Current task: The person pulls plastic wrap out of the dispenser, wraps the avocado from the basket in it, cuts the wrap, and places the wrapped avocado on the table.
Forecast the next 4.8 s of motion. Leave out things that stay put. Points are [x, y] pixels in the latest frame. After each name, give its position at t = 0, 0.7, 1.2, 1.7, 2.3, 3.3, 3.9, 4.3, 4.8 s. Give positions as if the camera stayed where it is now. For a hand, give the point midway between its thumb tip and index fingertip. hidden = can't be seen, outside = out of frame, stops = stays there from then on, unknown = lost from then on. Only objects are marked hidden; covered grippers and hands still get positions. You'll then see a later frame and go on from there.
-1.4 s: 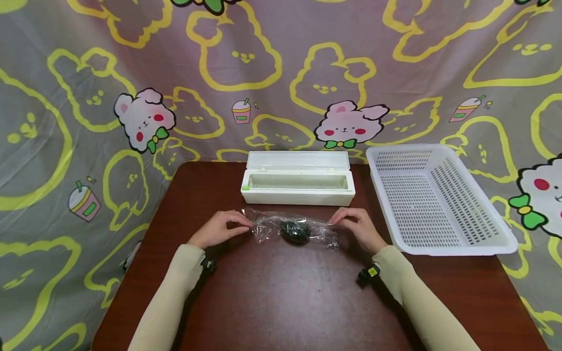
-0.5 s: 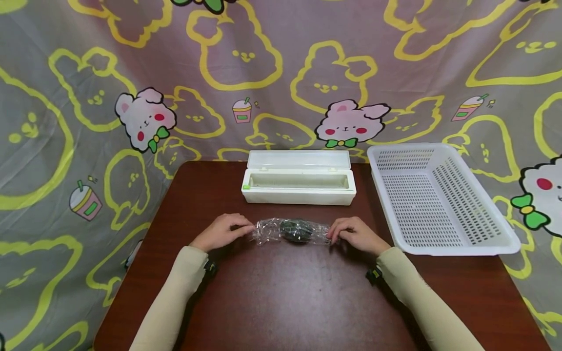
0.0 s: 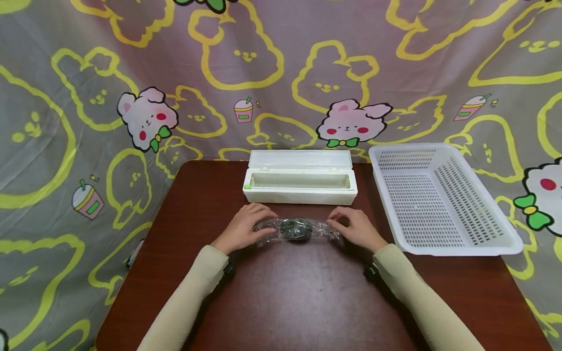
clear plastic wrap sheet: [295, 230] [296, 228] [298, 228] [298, 226] [299, 225] [301, 223] [303, 225] [304, 233] [307, 237]
left hand: [275, 226] [293, 227] [292, 232] [289, 235] [296, 227] [298, 223] [297, 225] [291, 230] [295, 234]
right hand: [327, 224] [299, 226] [301, 223] [302, 225] [302, 225] [306, 222] [308, 225] [310, 224] [313, 230]

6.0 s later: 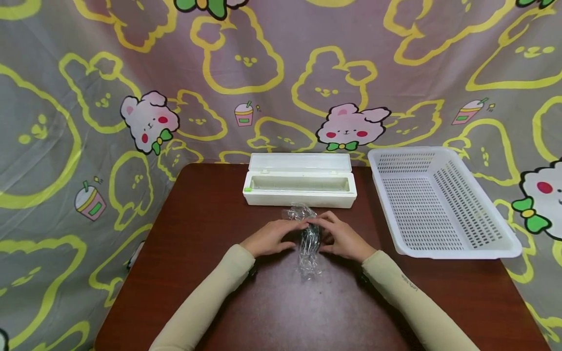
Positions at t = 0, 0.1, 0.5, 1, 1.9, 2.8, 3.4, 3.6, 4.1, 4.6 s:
clear plastic wrap sheet: [308, 241] [308, 241] [308, 241] [308, 237] [306, 231] stops
left hand: [302, 235] [301, 236] [302, 236] [305, 236] [307, 230] [309, 228] [308, 225] [308, 225] [306, 227] [305, 232]

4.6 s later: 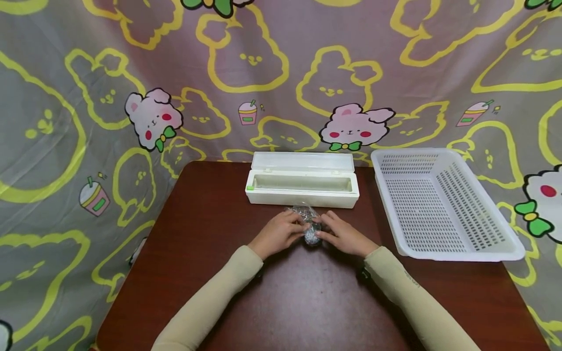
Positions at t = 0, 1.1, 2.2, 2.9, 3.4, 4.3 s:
clear plastic wrap sheet: [309, 227] [309, 227] [322, 236] [319, 240] stops
right hand: [313, 229] [313, 229] [334, 212] [323, 231] [319, 233] [315, 235]

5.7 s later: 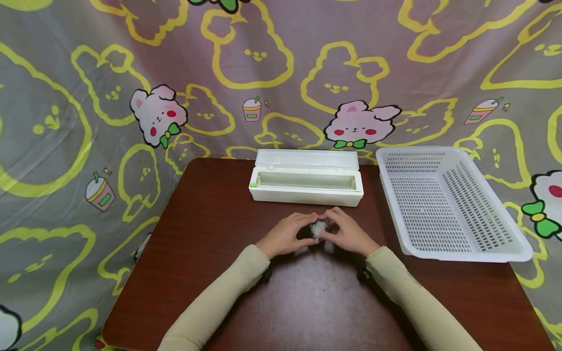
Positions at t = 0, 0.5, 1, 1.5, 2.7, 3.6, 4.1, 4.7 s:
left hand: [317, 229] [318, 228] [321, 228] [319, 230] [316, 228] [314, 239] stops

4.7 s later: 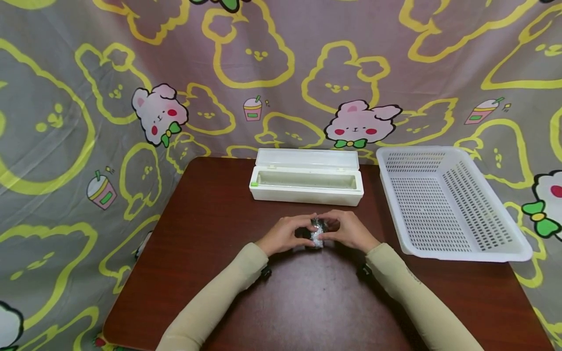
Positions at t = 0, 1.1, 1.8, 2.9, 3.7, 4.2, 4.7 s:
right hand: [317, 228] [317, 229] [316, 229] [337, 179] stops

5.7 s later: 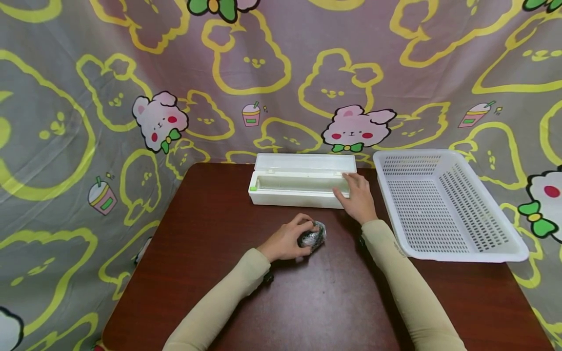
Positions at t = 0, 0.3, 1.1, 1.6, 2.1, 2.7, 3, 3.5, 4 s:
dark green avocado: [311, 236] [309, 233] [279, 198] [249, 178] [225, 178] [218, 186] [218, 189] stops
clear plastic wrap sheet: [312, 236] [311, 233] [280, 198] [249, 178] [226, 178] [219, 186] [219, 189] stops
left hand: [315, 240] [313, 236] [282, 201] [251, 181] [227, 179] [218, 187] [218, 190] stops

